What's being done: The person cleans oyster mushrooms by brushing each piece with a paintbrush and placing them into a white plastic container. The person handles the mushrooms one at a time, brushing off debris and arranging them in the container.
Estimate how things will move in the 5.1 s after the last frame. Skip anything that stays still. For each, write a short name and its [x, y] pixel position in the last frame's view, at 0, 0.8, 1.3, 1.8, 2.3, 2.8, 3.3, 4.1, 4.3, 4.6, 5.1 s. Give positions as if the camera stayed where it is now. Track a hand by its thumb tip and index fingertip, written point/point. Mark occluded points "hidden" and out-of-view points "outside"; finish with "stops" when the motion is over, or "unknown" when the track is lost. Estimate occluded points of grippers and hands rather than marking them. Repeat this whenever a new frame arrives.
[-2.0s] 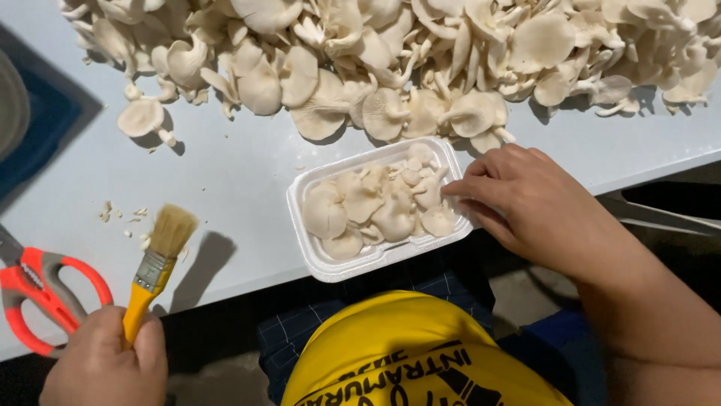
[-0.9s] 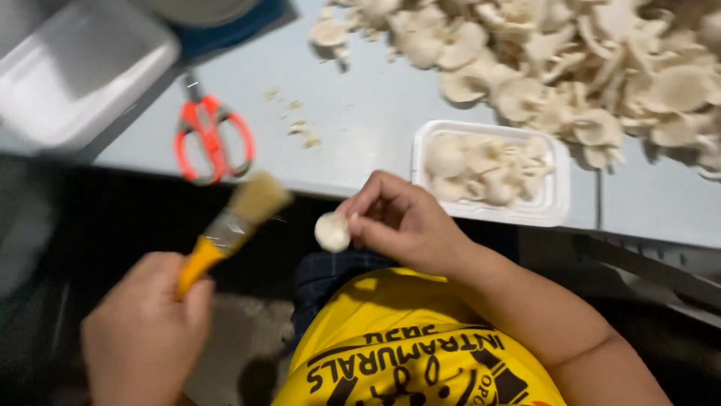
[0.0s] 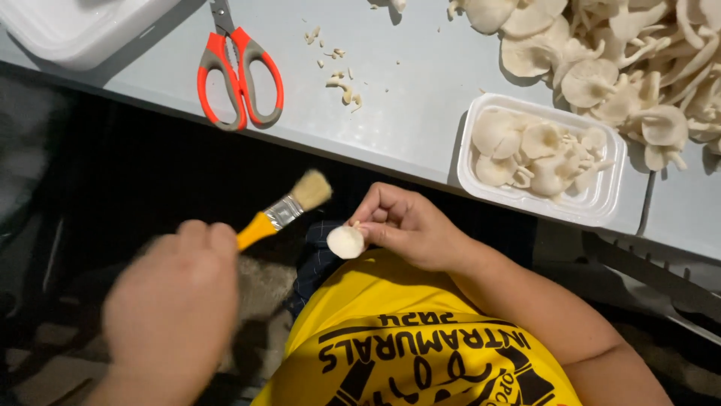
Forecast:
yellow-handled paintbrush: [282, 213] [306, 231] [281, 221] [236, 180] [296, 124] [281, 118] [281, 125] [280, 124] [280, 123] [281, 125] [270, 124]
small round-capped oyster mushroom: [346, 241] [354, 234] [355, 244] [598, 200] [581, 196] [591, 199] stops
flat cream oyster mushroom: hidden hidden hidden hidden hidden hidden hidden [699, 183] [719, 164] [619, 131] [612, 132]
left hand: [218, 253]/[215, 268] [228, 250]/[229, 274] [219, 249]/[218, 268] [211, 220]/[184, 235] [269, 156]/[251, 169] [266, 144]/[245, 162] [265, 154]/[244, 171] [258, 153]/[244, 169] [261, 152]/[245, 169] [261, 153]/[247, 175] [254, 157]/[240, 175]
right hand: [359, 229]/[358, 223] [367, 222]/[353, 220] [368, 231]/[358, 231] [630, 204]/[630, 193] [614, 203]/[622, 189] outside outside [702, 180]/[697, 136] [715, 165]/outside [636, 158]/[616, 149] outside

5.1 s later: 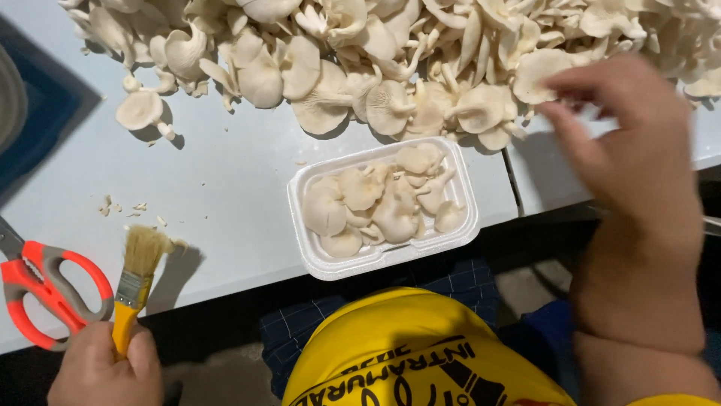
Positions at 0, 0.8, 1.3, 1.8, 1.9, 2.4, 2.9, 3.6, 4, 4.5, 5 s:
yellow-handled paintbrush: [132, 291] [120, 297] [125, 294] [146, 261] [138, 218] [109, 129] [119, 57] [146, 72] [154, 69] [159, 71] [141, 76]
small pale oyster mushroom: [629, 85] [629, 85] [624, 108] [527, 140] [450, 192] [352, 247] hidden hidden hidden hidden hidden
small long-stemmed oyster mushroom: hidden hidden hidden hidden hidden hidden hidden hidden [446, 188] [367, 222] [362, 226]
left hand: [130, 333]/[122, 361] [122, 335]/[117, 366] [129, 332]/[123, 361] [140, 299]/[120, 332] [129, 276]/[115, 296] [104, 187]/[81, 213] [100, 121]/[97, 168] [122, 130]/[105, 147] [131, 130]/[110, 136] [133, 133]/[115, 143] [119, 139]/[109, 144]
right hand: [535, 109]/[539, 98] [649, 93]/[665, 77] [643, 111]/[641, 94] [530, 157]/[534, 139] [452, 221]/[459, 186] [351, 246]/[349, 239] [658, 112]/[658, 101] [633, 113]/[634, 107] [462, 199]/[452, 178] [403, 215]/[396, 207] [648, 109]/[648, 93]

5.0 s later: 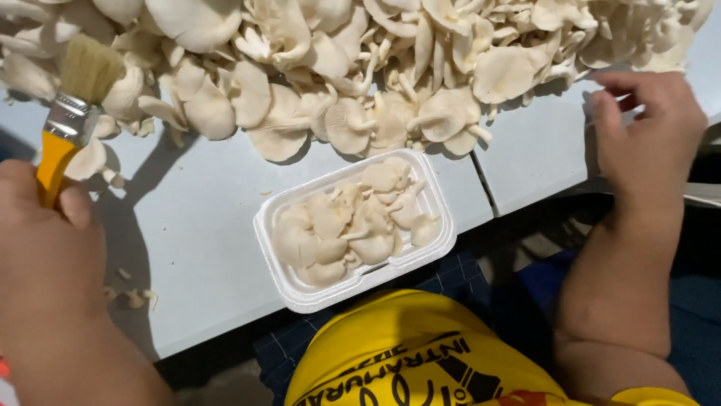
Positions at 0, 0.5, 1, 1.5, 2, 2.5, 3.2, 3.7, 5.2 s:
yellow-handled paintbrush: [70, 120] [71, 121] [73, 121] [85, 114] [214, 343] outside [220, 385] [131, 364] [75, 126]
small long-stemmed oyster mushroom: [331, 249] [331, 249] [331, 249] [331, 249] [264, 272] [195, 337] [209, 334] [337, 240] [334, 249]
left hand: [57, 191]/[46, 198] [60, 199]/[46, 208] [57, 195]/[43, 211] [69, 182]/[50, 200] [164, 399]/[145, 402] outside outside outside [59, 199]/[50, 224]
right hand: [603, 93]/[601, 76] [586, 81]/[587, 80] [425, 208]/[430, 197] [378, 252]/[369, 224] [287, 310]/[281, 294] [208, 385]/[199, 382] [226, 378]/[220, 374] [368, 252]/[356, 240] [528, 101]/[544, 83]

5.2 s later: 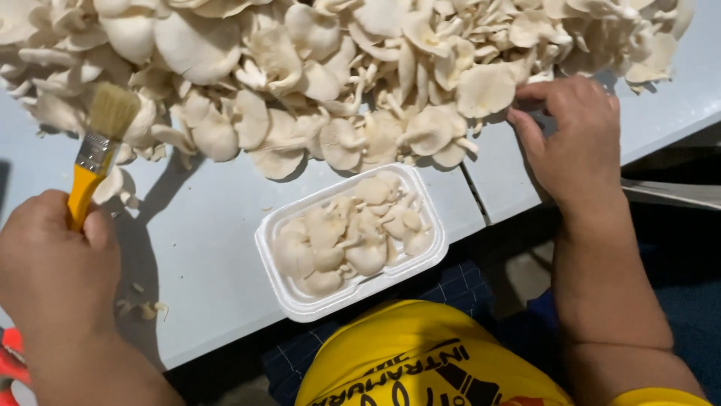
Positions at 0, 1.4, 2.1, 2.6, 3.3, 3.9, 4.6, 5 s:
yellow-handled paintbrush: [96, 153] [103, 157] stops
small thin-stemmed oyster mushroom: hidden hidden hidden hidden [519, 149] [416, 242] [397, 243] [397, 243]
left hand: [81, 220]/[73, 242] [92, 223]/[79, 249] [96, 222]/[84, 250] [96, 221]/[80, 246] [95, 222]/[81, 248] [99, 222]/[85, 245] [92, 225]/[80, 247] [91, 226]/[81, 248]
right hand: [512, 113]/[525, 96] [418, 214]/[408, 210] [557, 110]/[569, 102] [571, 86]/[575, 88] [527, 146]/[524, 124] [421, 236]/[421, 236] [562, 98]/[559, 99] [623, 43]/[637, 33]

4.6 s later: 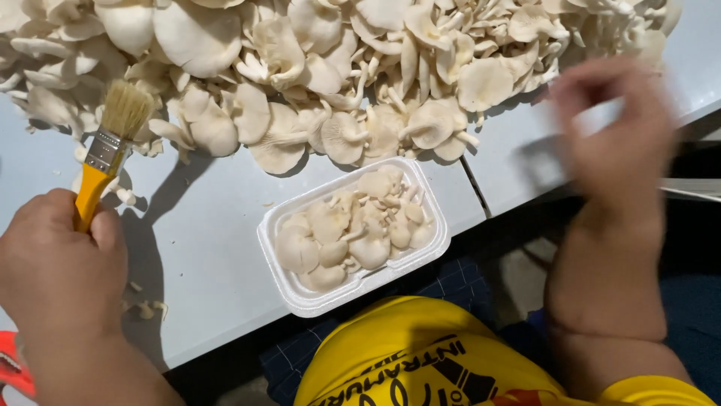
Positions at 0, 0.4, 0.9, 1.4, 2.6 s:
yellow-handled paintbrush: [104, 152] [102, 152] [107, 150] [111, 155] [86, 151]
left hand: [87, 221]/[75, 244] [86, 222]/[76, 244] [93, 216]/[80, 240] [97, 220]/[84, 240] [87, 205]/[71, 229]
right hand: [565, 87]/[562, 88] [620, 35]/[634, 25] outside unknown

